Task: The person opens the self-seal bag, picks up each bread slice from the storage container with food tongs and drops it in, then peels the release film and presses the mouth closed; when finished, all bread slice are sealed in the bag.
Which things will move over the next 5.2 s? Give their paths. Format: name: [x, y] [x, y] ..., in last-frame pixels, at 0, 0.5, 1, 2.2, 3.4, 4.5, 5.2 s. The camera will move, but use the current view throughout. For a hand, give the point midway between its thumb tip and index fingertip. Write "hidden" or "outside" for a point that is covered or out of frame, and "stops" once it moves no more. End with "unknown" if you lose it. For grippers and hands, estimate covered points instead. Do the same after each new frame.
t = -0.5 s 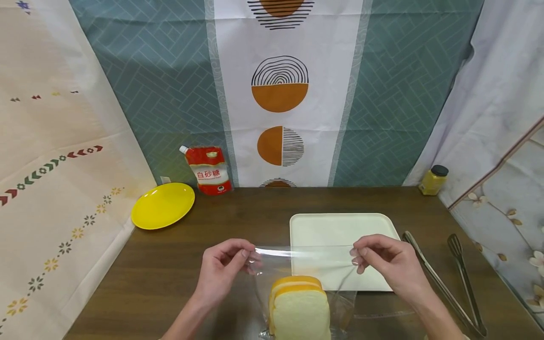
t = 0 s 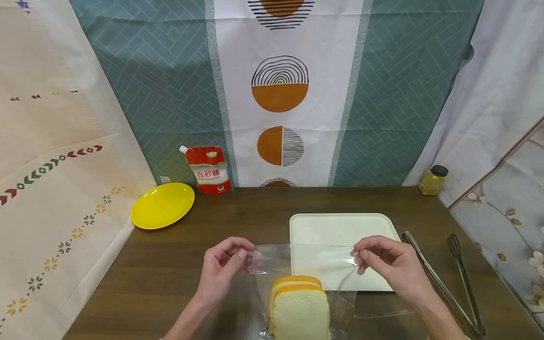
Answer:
left hand: [248, 250] [251, 252] [252, 252] [251, 251] [254, 265] [259, 274] [253, 272]
right hand: [356, 254] [359, 251] [356, 254] [356, 248] [269, 272] [303, 270] [326, 268]

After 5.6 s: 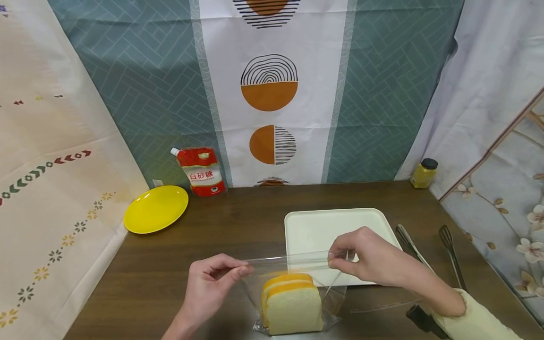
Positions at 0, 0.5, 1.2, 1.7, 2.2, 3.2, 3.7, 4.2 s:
clear self-seal bag with bread slices: [293, 295] [294, 295] [292, 297] [287, 295] [267, 283] [227, 264] [235, 249] hidden
left hand: [245, 271] [244, 271] [241, 273] [233, 276] [209, 261] [178, 225] [198, 207] unknown
right hand: [328, 267] [334, 264] [340, 267] [342, 272] [318, 249] [264, 226] [266, 208] unknown

